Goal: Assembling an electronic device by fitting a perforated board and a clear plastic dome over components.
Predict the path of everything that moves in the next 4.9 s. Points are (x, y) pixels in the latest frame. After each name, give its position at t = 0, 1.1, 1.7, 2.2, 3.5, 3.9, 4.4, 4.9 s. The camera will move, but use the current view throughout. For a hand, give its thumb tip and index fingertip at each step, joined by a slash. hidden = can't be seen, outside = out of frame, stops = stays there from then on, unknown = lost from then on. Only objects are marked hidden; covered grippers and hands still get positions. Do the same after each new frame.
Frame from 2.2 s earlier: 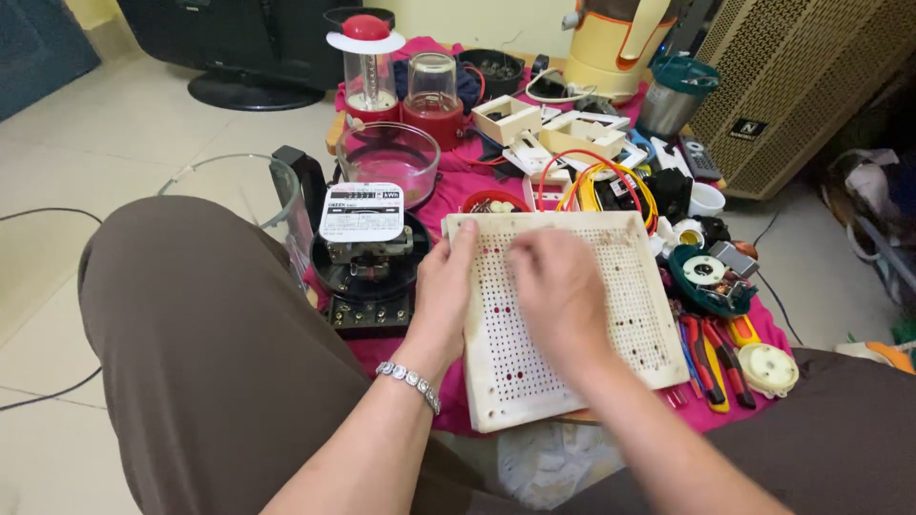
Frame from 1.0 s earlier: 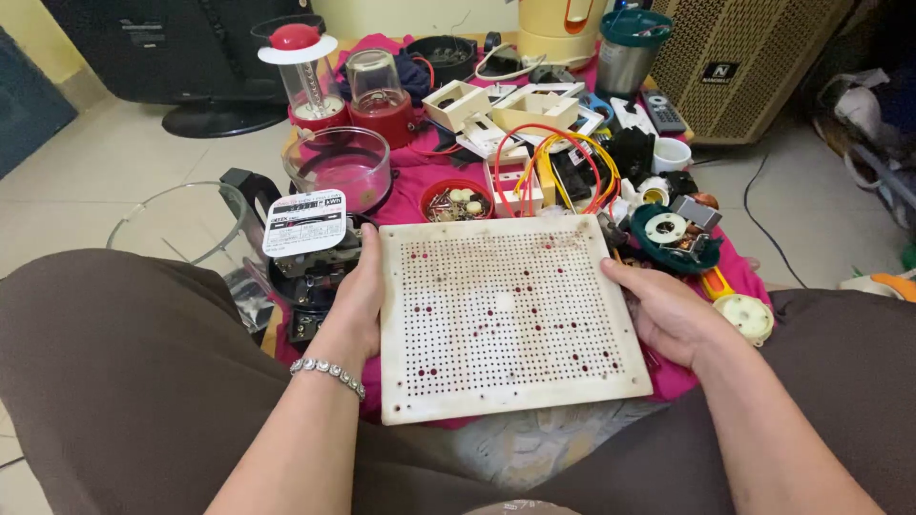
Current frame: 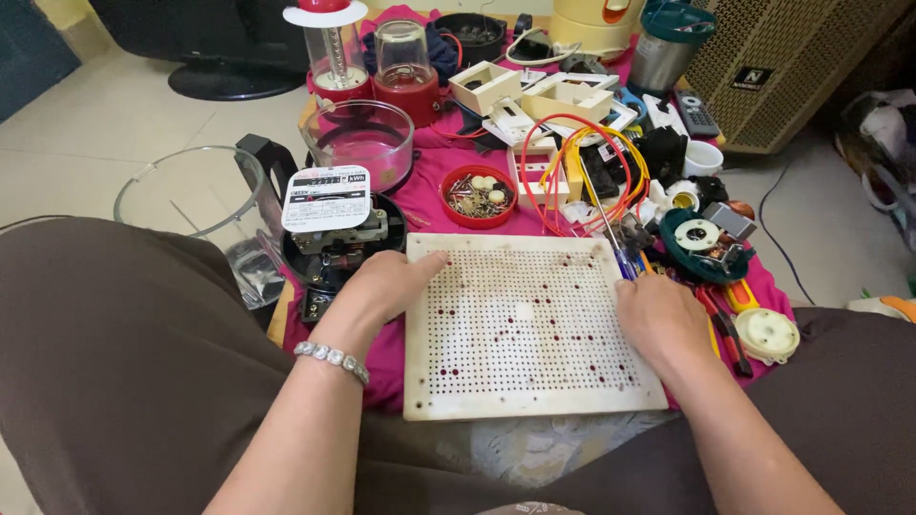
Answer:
white perforated board: (525, 322) (523, 307) (523, 297) (512, 307) (512, 302) (512, 310) stops
clear plastic dome cover: (359, 143) (359, 143) (359, 143) (359, 143) (359, 143) (359, 143) (355, 129) (411, 88)
left hand: (449, 259)/(414, 278) (475, 286)/(427, 255) (493, 289)/(453, 256) (488, 276)/(451, 242) (484, 278)/(454, 253) (441, 174)/(390, 138) (408, 165)/(396, 145) (444, 125)/(443, 117)
right hand: (632, 284)/(633, 311) (618, 282)/(620, 277) (623, 279)/(618, 264) (617, 306)/(613, 290) (619, 274)/(609, 265) (586, 261)/(585, 249) (580, 257)/(580, 246) (592, 253)/(595, 241)

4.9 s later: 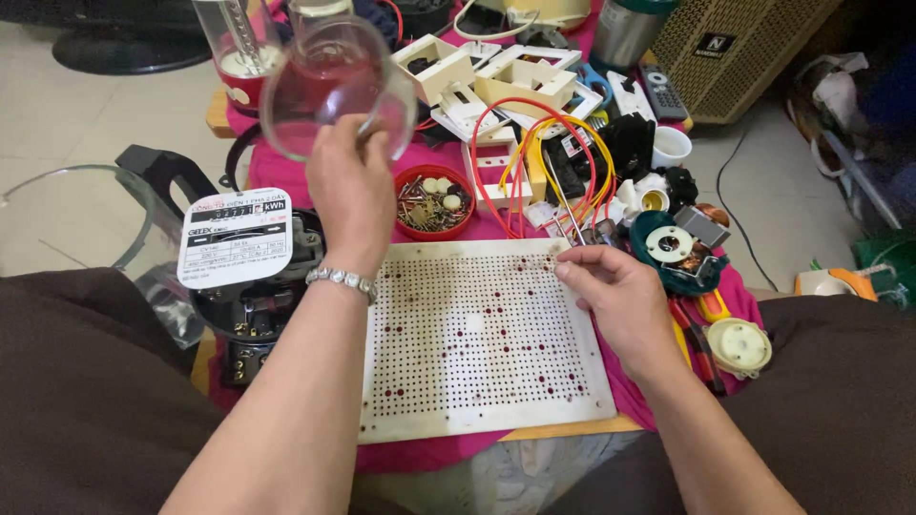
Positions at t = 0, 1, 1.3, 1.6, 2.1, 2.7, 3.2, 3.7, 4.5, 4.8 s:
clear plastic dome cover: (338, 94) (496, 328) (495, 338) (512, 323) (518, 323) (514, 315) (520, 321) (522, 320) (494, 301) (498, 295)
left hand: (384, 137)/(381, 128) (460, 293)/(492, 292) (475, 315)/(503, 272) (477, 323)/(515, 297) (471, 330)/(511, 309) (474, 314)/(510, 291) (471, 305)/(505, 292) (475, 302)/(512, 289) (455, 292)/(477, 250) (459, 301)/(484, 260)
right hand: (561, 274)/(564, 259) (517, 260)/(522, 258) (495, 257)/(499, 243) (517, 213)/(517, 207) (501, 208)/(500, 206) (527, 209)/(532, 199) (567, 235)/(565, 222) (562, 233)/(560, 223) (481, 252)/(482, 240) (489, 201)/(487, 181)

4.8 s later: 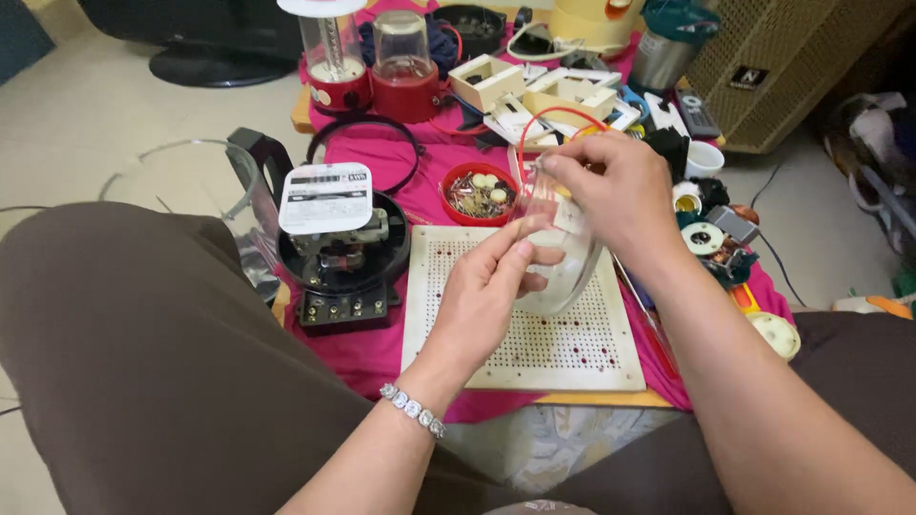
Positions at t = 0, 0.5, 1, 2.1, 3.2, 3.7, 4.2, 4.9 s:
clear plastic dome cover: (558, 239) (559, 237) (557, 236) (563, 227) (555, 236) (555, 236) (557, 236) (540, 233)
left hand: (524, 244)/(545, 215) (524, 244)/(548, 217) (520, 240)/(545, 213) (534, 259)/(553, 251) (524, 258)/(543, 248) (521, 258)/(541, 248) (528, 259)/(545, 250) (535, 255)/(535, 234)
right hand: (551, 169)/(550, 153) (544, 160)/(543, 157) (545, 161)/(544, 157) (521, 233)/(531, 225) (597, 211)/(595, 200) (609, 187)/(606, 179) (605, 213)/(605, 200) (568, 187)/(573, 180)

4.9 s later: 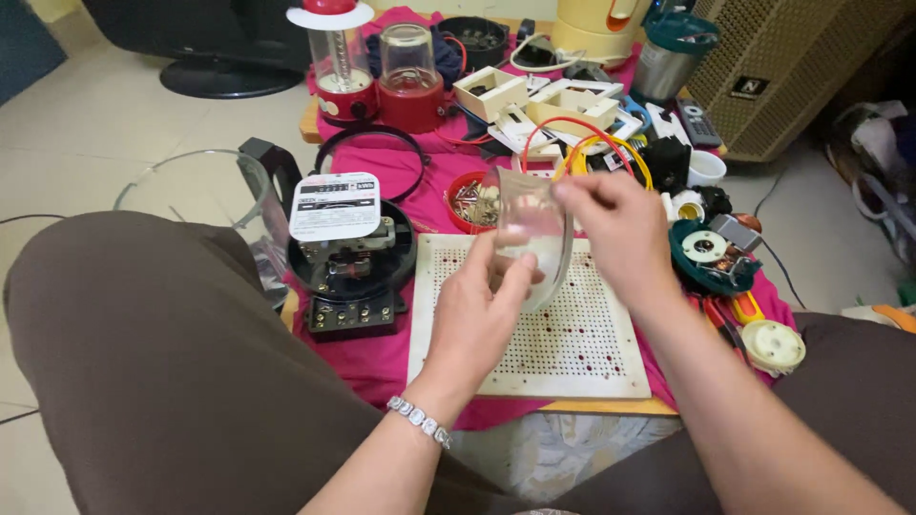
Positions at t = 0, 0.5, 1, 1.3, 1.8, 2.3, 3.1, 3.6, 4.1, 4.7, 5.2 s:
clear plastic dome cover: (532, 240) (504, 223) (496, 223) (496, 220) (496, 224) (504, 226) (490, 242) (501, 252) (493, 253) (502, 225) (486, 220)
left hand: (528, 262)/(527, 241) (508, 252)/(506, 230) (504, 266)/(503, 223) (505, 276)/(509, 239) (511, 279)/(514, 242) (516, 285)/(528, 251) (487, 236)/(494, 216) (514, 265)/(510, 240) (521, 278)/(503, 239) (517, 275)/(504, 250) (492, 250)/(490, 241)
right hand: (558, 194)/(563, 188) (516, 225)/(522, 213) (484, 203)/(490, 194) (474, 181)/(477, 175) (467, 177)/(470, 175) (510, 157)/(510, 153) (497, 218)/(490, 203) (489, 186)/(491, 177) (485, 205)/(485, 201) (505, 197)/(506, 185) (485, 221)/(479, 210)

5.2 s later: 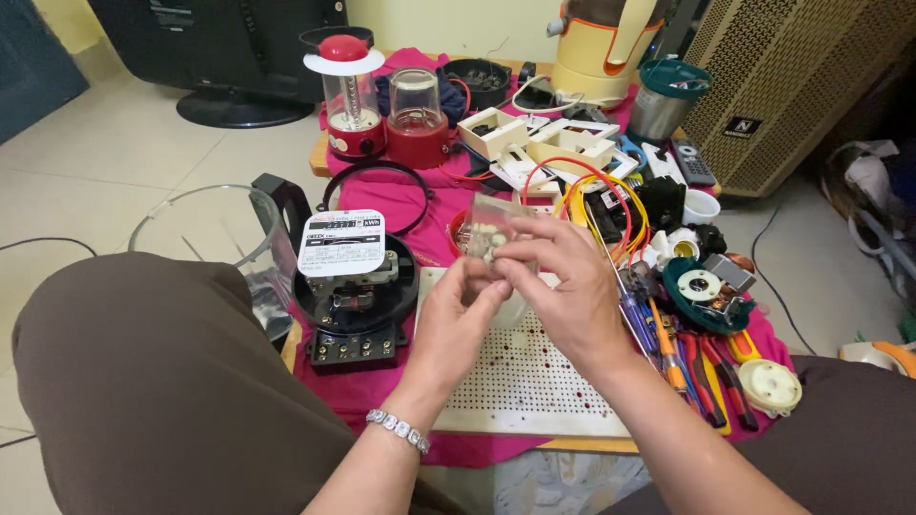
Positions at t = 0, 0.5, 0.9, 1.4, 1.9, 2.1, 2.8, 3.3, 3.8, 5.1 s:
clear plastic dome cover: (501, 260) (502, 281) (502, 281) (499, 287) (520, 306) (522, 312) (512, 297) (510, 308) (517, 299) (521, 298)
left hand: (506, 289)/(504, 280) (490, 275)/(507, 294) (479, 268)/(504, 301) (486, 268)/(509, 297) (497, 277)/(512, 313) (478, 267)/(502, 305) (430, 262)/(458, 281) (441, 271)/(464, 289) (444, 264)/(468, 285) (479, 261)/(503, 297)
right hand: (500, 262)/(495, 252) (528, 236)/(522, 225) (517, 313)/(510, 282) (507, 265)/(496, 242) (562, 259)/(547, 258) (578, 276)/(564, 274) (580, 294)/(581, 284) (517, 271)/(524, 264) (508, 288)/(504, 266) (562, 227)/(528, 222)

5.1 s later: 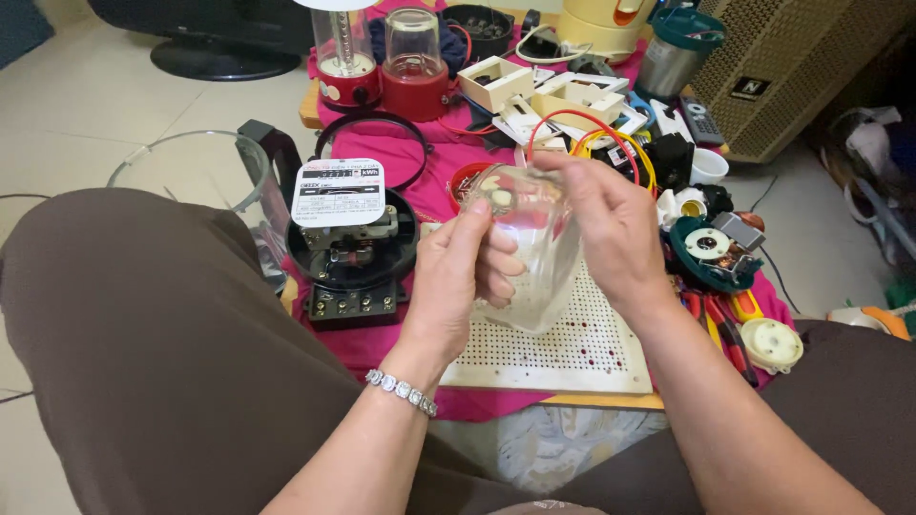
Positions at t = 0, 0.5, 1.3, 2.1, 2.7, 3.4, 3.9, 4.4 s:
clear plastic dome cover: (521, 246) (512, 243) (491, 246) (523, 256) (517, 253) (533, 228) (519, 244) (535, 229)
left hand: (478, 208)/(502, 246) (428, 211)/(458, 234) (408, 219)/(439, 213) (460, 192)/(515, 261) (459, 195)/(503, 234) (459, 209)/(496, 266) (446, 208)/(496, 271) (495, 223)/(524, 254)
right hand: (567, 168)/(531, 165) (602, 215)/(577, 199) (470, 329)/(511, 231) (508, 318)/(502, 251) (491, 294)/(488, 222) (495, 256)/(482, 197) (517, 219)/(511, 169) (536, 177)/(527, 145)

